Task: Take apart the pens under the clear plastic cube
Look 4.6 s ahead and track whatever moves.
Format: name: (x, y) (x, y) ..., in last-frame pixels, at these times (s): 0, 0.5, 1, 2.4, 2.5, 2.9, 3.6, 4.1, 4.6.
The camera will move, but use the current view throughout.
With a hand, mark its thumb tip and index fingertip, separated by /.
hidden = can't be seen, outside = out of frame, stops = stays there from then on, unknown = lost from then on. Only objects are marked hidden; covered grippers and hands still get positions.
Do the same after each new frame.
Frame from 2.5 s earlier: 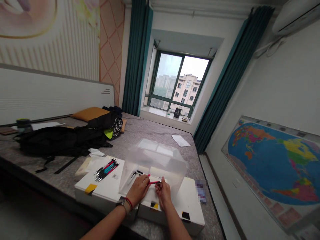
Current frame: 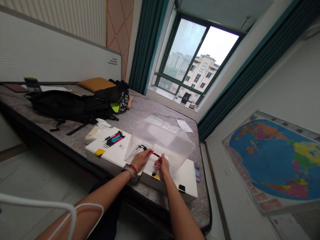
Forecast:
right hand: (163, 154)/(159, 159) (161, 154)/(158, 159) (160, 156)/(159, 159) (160, 156)/(159, 157) (160, 155)/(160, 157) (162, 155)/(162, 157) (149, 141)/(150, 143) (162, 153)/(158, 157) (160, 156)/(157, 160)

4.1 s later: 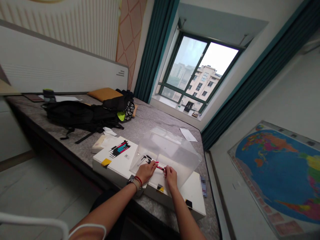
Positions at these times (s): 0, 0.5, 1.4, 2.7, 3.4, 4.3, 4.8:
left hand: (157, 165)/(155, 165) (157, 166)/(156, 165) (157, 165)/(157, 162) (161, 173)/(161, 169) (161, 172)/(155, 175) (161, 171)/(158, 173) (161, 171)/(157, 173)

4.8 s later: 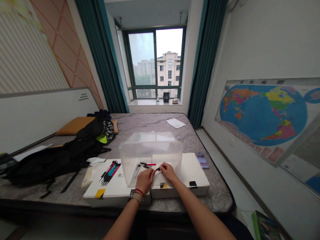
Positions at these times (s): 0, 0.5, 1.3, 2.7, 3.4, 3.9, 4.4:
right hand: (160, 166)/(160, 169) (160, 166)/(160, 169) (158, 162)/(156, 160) (158, 166)/(161, 174) stops

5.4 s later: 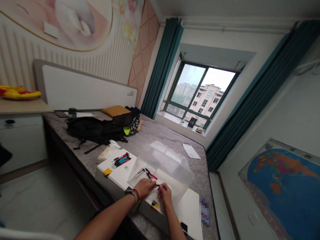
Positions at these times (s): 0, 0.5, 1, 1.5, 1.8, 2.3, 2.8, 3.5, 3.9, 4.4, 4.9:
black pen grip section: (158, 186) (160, 185) (158, 183) (158, 182) (158, 183) (160, 182) (160, 184) (147, 169) stops
right hand: (160, 184)/(160, 187) (163, 182)/(163, 185) (161, 183)/(161, 184) (163, 182)/(163, 184) (162, 182)/(162, 184) (163, 182)/(163, 183) (162, 182)/(163, 183) (148, 169)/(147, 168) (153, 169)/(152, 169) (158, 184)/(157, 184) (154, 170)/(153, 170)

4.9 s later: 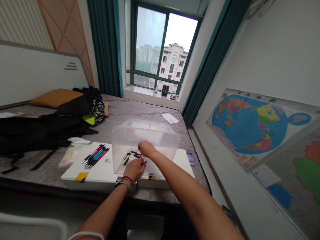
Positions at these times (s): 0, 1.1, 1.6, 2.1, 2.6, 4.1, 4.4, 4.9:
red pen barrel: hidden (141, 160) (140, 158) (140, 159) (140, 161) (147, 159) (147, 158) (149, 155)
left hand: (146, 162)/(142, 166) (142, 160)/(142, 157) (140, 162)/(141, 158) (139, 158)/(141, 156) (140, 159)/(142, 155) (146, 162)/(146, 161) stops
right hand: (141, 149)/(139, 150) (148, 147)/(146, 150) (136, 146)/(135, 146) (143, 163)/(141, 161) (141, 166)/(139, 164) (153, 155)/(152, 155) (155, 154)/(153, 153) (157, 153)/(156, 153)

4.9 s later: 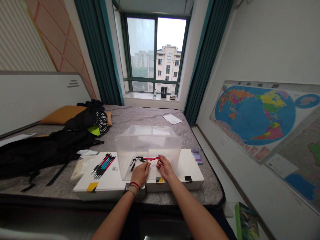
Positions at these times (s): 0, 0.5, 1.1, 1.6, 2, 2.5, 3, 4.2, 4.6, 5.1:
thin pen refill: hidden hidden hidden hidden hidden hidden hidden (112, 165) (114, 158) (116, 157)
left hand: (150, 164)/(150, 165) (150, 164)/(149, 168) (150, 164)/(150, 167) (148, 164)/(150, 160) (143, 156)/(145, 156) (138, 154)/(136, 151) (139, 156)/(139, 155) (115, 167)/(115, 169) (114, 161)/(111, 162) (116, 159)/(114, 161)
right hand: (160, 156)/(160, 156) (151, 152)/(151, 153) (157, 159)/(155, 157) (158, 162)/(155, 162) stops

